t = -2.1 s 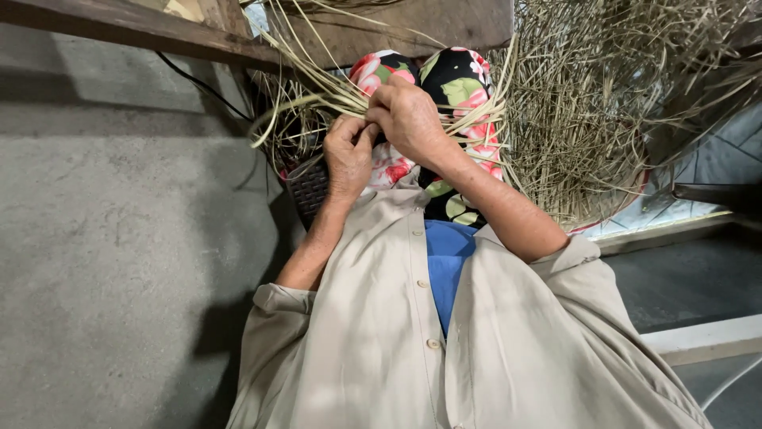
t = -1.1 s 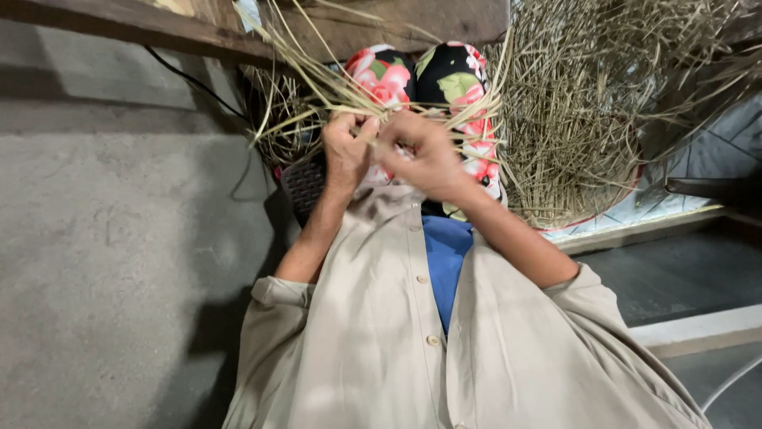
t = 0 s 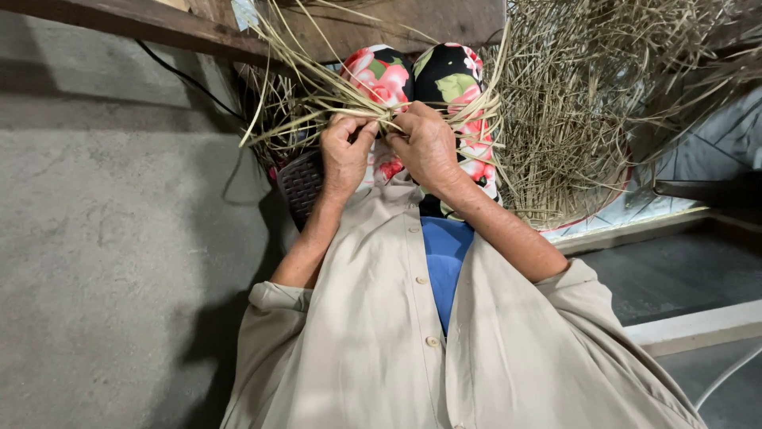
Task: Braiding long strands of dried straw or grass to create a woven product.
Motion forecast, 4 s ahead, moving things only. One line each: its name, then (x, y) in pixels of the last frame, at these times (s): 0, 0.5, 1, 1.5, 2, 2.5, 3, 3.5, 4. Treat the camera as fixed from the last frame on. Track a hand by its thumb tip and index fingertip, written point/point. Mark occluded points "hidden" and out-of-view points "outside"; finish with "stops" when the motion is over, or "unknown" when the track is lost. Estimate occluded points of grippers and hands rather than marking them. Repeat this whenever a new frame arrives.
right hand: (387, 139)/(392, 133) (377, 136)/(366, 129) (373, 131)/(371, 117) (377, 153)/(381, 142) (394, 139)/(395, 124) (392, 137)/(401, 136) (394, 138)/(398, 133) (401, 133)/(403, 129) (399, 134)/(402, 131)

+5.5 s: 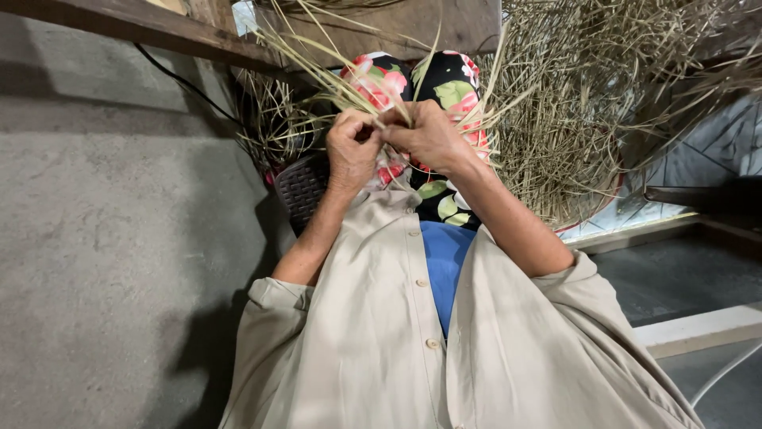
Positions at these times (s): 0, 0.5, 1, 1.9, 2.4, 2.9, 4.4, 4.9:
right hand: (386, 138)/(376, 128) (376, 129)/(384, 120) (377, 152)/(389, 158) (389, 151)/(395, 146) (387, 127)/(381, 119) (396, 116)/(396, 115) (531, 111)/(645, 55) (383, 153)/(390, 119)

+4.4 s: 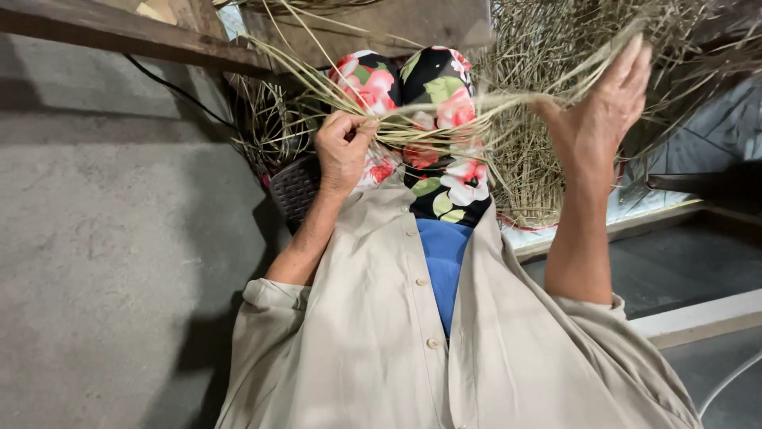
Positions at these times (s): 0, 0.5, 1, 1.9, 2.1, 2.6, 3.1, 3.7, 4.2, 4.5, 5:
partly braided bundle of straw: (379, 124) (374, 125) (381, 136) (377, 130) (381, 133) (380, 126) (377, 124) (376, 124) (394, 109) (381, 113) (381, 113)
single long straw strand: hidden hidden hidden hidden hidden hidden outside (412, 42) (425, 98) (423, 124) (457, 143)
left hand: (372, 126)/(369, 126) (373, 129)/(370, 126) (356, 90)/(356, 102) (364, 119)/(350, 131) (377, 119)/(360, 133) (375, 115)/(357, 131) (378, 116)/(359, 133) (374, 117)/(356, 133) (413, 130)/(429, 106) (422, 144)/(425, 136) (389, 148)/(389, 151)
right hand: (522, 101)/(632, 39) (374, 150)/(379, 116) (394, 154)/(388, 142) (388, 144)/(382, 136) (394, 148)/(403, 117) (486, 57)/(483, 48) outside outside (427, 144)/(423, 141) (427, 148)/(431, 149) (527, 146)/(529, 152)

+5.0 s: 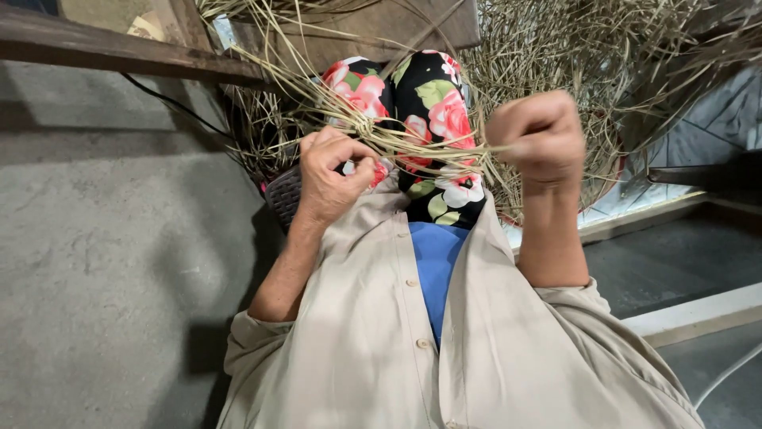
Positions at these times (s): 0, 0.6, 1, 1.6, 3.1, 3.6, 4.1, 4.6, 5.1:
single long straw strand: (441, 153) (377, 143) (385, 154) (345, 142) (362, 156) (362, 148) (415, 164) (410, 160) (388, 168)
left hand: (374, 160)/(374, 163) (320, 139)/(307, 134) (387, 152)/(387, 169) (246, 95)/(258, 105) (339, 125)/(343, 125) (278, 83)/(285, 80) (400, 159)/(425, 144) (396, 141)/(398, 142) (301, 93)/(309, 97)
right hand: (510, 153)/(513, 159) (440, 129)/(433, 131) (392, 164)/(393, 160) (423, 179)/(424, 175) (385, 187)/(388, 196) (424, 204)/(427, 213) (432, 170)/(429, 181) (428, 172)/(430, 181) (449, 221)/(456, 227)

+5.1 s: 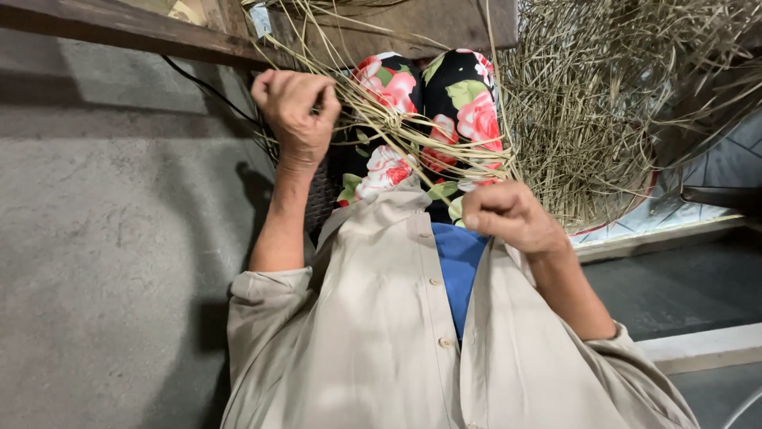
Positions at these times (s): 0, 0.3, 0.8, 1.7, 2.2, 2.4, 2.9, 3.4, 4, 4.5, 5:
single long straw strand: (411, 166) (436, 164) (419, 158) (412, 179) (429, 140) (428, 148) (442, 149) (446, 155) (419, 135) (420, 142) (426, 158)
left hand: (331, 85)/(338, 89) (403, 139)/(407, 133) (411, 146)/(414, 144) (411, 150)/(409, 161) (397, 127)/(393, 132) (433, 152)/(427, 149) (437, 173)/(432, 170) (431, 190)/(430, 187) (424, 118)/(427, 117) (427, 138)/(430, 137) (425, 169)/(426, 169)
right hand: (467, 224)/(474, 231) (468, 152)/(440, 164) (427, 167)/(429, 175) (415, 187)/(419, 192) (435, 153)/(432, 148) (437, 144)/(434, 139) (474, 96)/(471, 97) (504, 35)/(504, 34) (437, 92)/(438, 90) (442, 113)/(445, 115) (473, 100)/(472, 97)

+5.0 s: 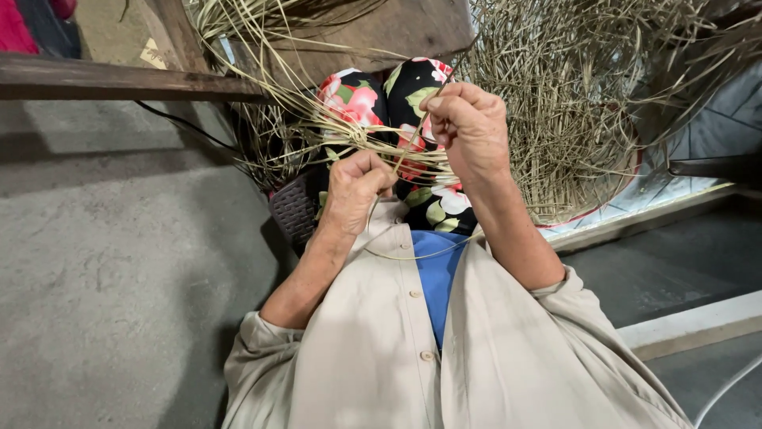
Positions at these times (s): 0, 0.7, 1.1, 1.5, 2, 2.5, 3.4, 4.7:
single long straw strand: (396, 168) (392, 168) (420, 176) (402, 163) (402, 145) (412, 160) (399, 165) (349, 149)
left hand: (397, 178)/(399, 178) (387, 179)/(388, 181) (407, 213)/(406, 214) (383, 138)/(388, 143) (403, 153)/(403, 157) (403, 188)/(403, 189) (396, 189)/(394, 198) (331, 136)/(330, 140)
right hand: (433, 106)/(432, 103) (399, 154)/(393, 155) (439, 63)/(434, 65) (408, 107)/(405, 102) (408, 114)/(409, 110) (447, 74)/(443, 73) (417, 114)/(417, 120) (370, 154)/(365, 149)

